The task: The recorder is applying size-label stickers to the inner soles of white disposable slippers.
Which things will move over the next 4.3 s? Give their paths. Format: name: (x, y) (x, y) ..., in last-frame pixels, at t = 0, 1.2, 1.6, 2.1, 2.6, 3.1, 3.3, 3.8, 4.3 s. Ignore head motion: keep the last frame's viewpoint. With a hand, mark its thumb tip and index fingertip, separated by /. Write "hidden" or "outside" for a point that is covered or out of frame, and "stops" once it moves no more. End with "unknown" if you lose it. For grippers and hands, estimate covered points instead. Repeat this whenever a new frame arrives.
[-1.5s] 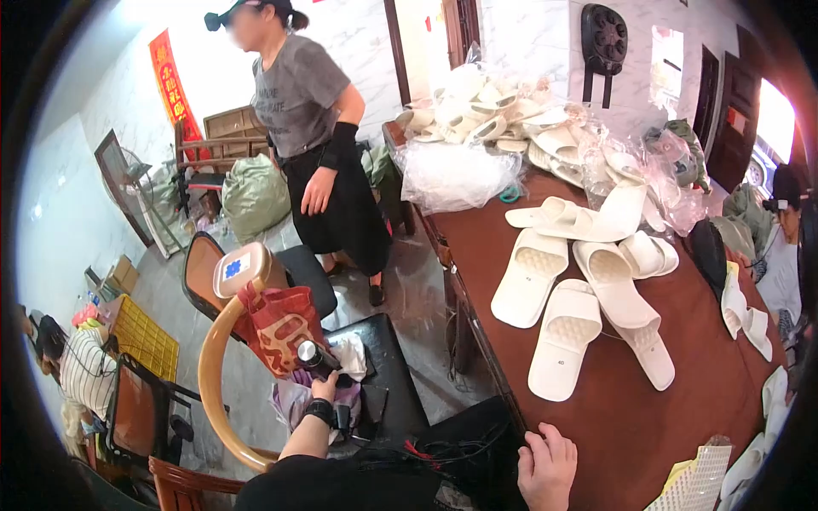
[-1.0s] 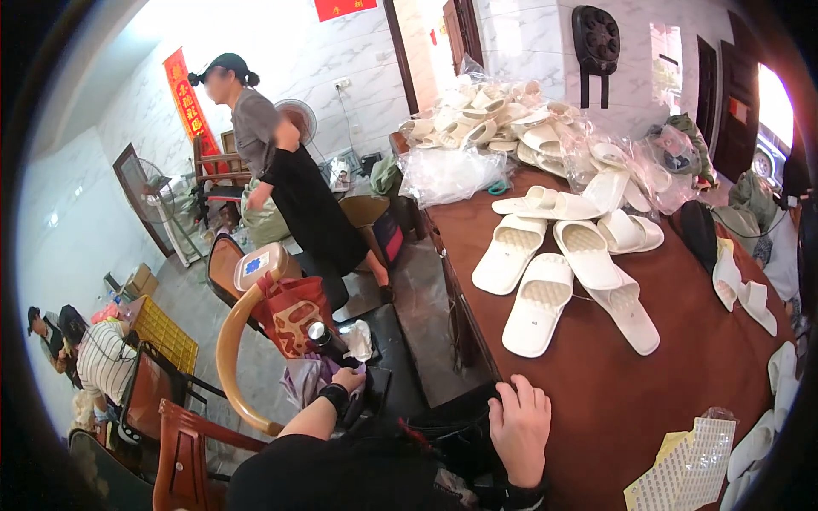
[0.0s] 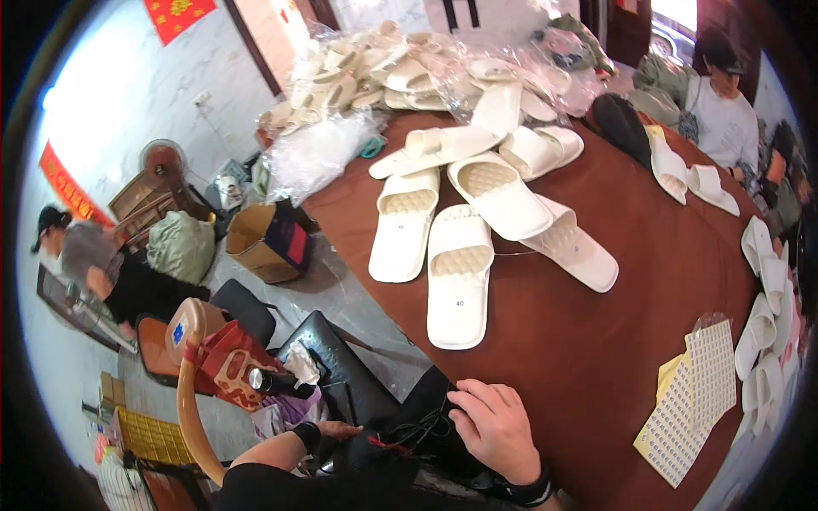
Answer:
white slipper (left foot): (459, 276) (459, 276) (459, 276) (459, 276) (459, 276) (459, 268) (478, 275) (578, 364) (577, 434)
white slipper (right foot): (571, 245) (571, 245) (571, 245) (571, 245) (571, 245) (584, 246) (575, 252) (623, 370) (619, 413)
left hand: (360, 428)/(351, 441) (351, 421)/(360, 418) (361, 425)/(361, 420) (361, 422)/(357, 419) (394, 302)/(393, 287) (448, 239)/(451, 222) (462, 243)/(465, 231) (556, 305)/(543, 299) (539, 305)/(553, 277)
right hand: (455, 415)/(455, 396) (548, 481)/(551, 468) outside/(663, 499) (673, 459)/(674, 442) (589, 316)/(589, 290) (530, 257)/(534, 239) (540, 246)/(539, 245) (633, 331)/(618, 332) (622, 401)/(620, 384)

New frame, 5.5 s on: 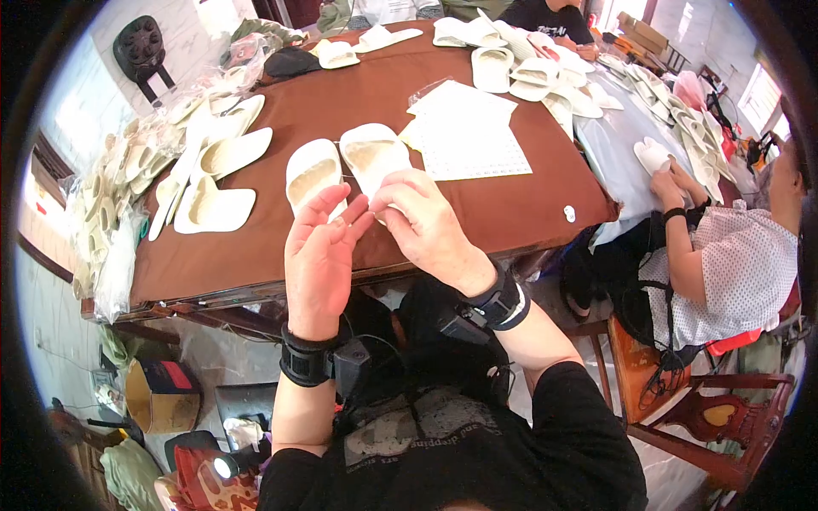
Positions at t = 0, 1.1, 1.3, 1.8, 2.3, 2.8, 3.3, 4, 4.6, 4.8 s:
left hand: (337, 223)/(339, 185) (388, 236)/(386, 209) stops
right hand: (387, 210)/(382, 205) (458, 169)/(452, 164) (456, 174)/(450, 171) (455, 174)/(452, 171) (457, 161)/(450, 159) (394, 174)/(389, 171) (399, 173)/(395, 171) (389, 177)/(392, 176) (394, 173)/(395, 172) (398, 169)/(397, 168)

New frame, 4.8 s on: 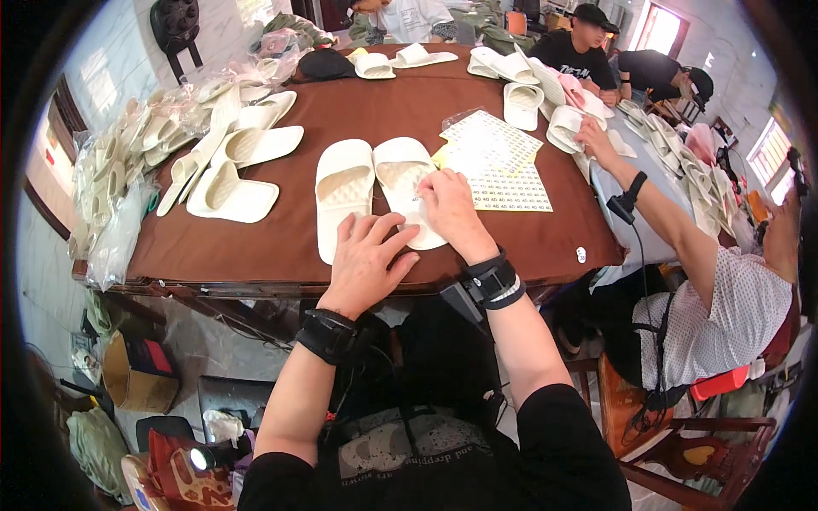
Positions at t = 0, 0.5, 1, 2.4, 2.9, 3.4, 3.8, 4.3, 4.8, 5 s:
left hand: (410, 256)/(413, 231) (412, 256)/(415, 231) (411, 256)/(414, 231) (412, 253)/(416, 227) (408, 257)/(411, 232) (406, 257)/(408, 231) (410, 255)/(412, 227) (409, 226)/(406, 210) (427, 208)/(430, 202) (429, 211)/(435, 202)
right hand: (424, 190)/(424, 189) (422, 196)/(413, 187) (418, 192)/(407, 187) (438, 192)/(429, 186) (424, 203)/(417, 201) (424, 203)/(418, 198) (435, 192)/(427, 184) (431, 191)/(421, 182) (439, 202)/(438, 190) (439, 206)/(438, 195)

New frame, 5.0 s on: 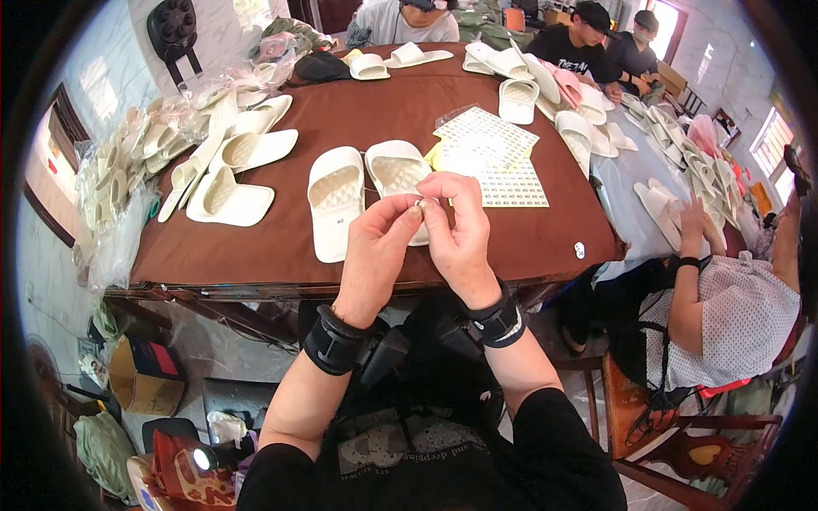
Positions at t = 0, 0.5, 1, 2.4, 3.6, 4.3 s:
left hand: (416, 210)/(424, 200) (411, 209)/(425, 203) (405, 211)/(414, 209) (406, 230)/(411, 215) stops

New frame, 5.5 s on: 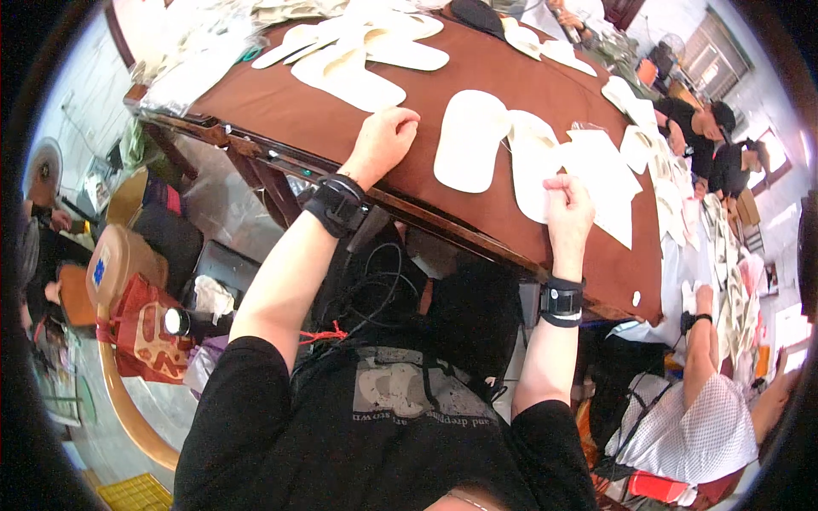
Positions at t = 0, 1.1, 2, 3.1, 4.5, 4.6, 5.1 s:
left hand: (415, 120)/(418, 114) (396, 126)/(400, 121) stops

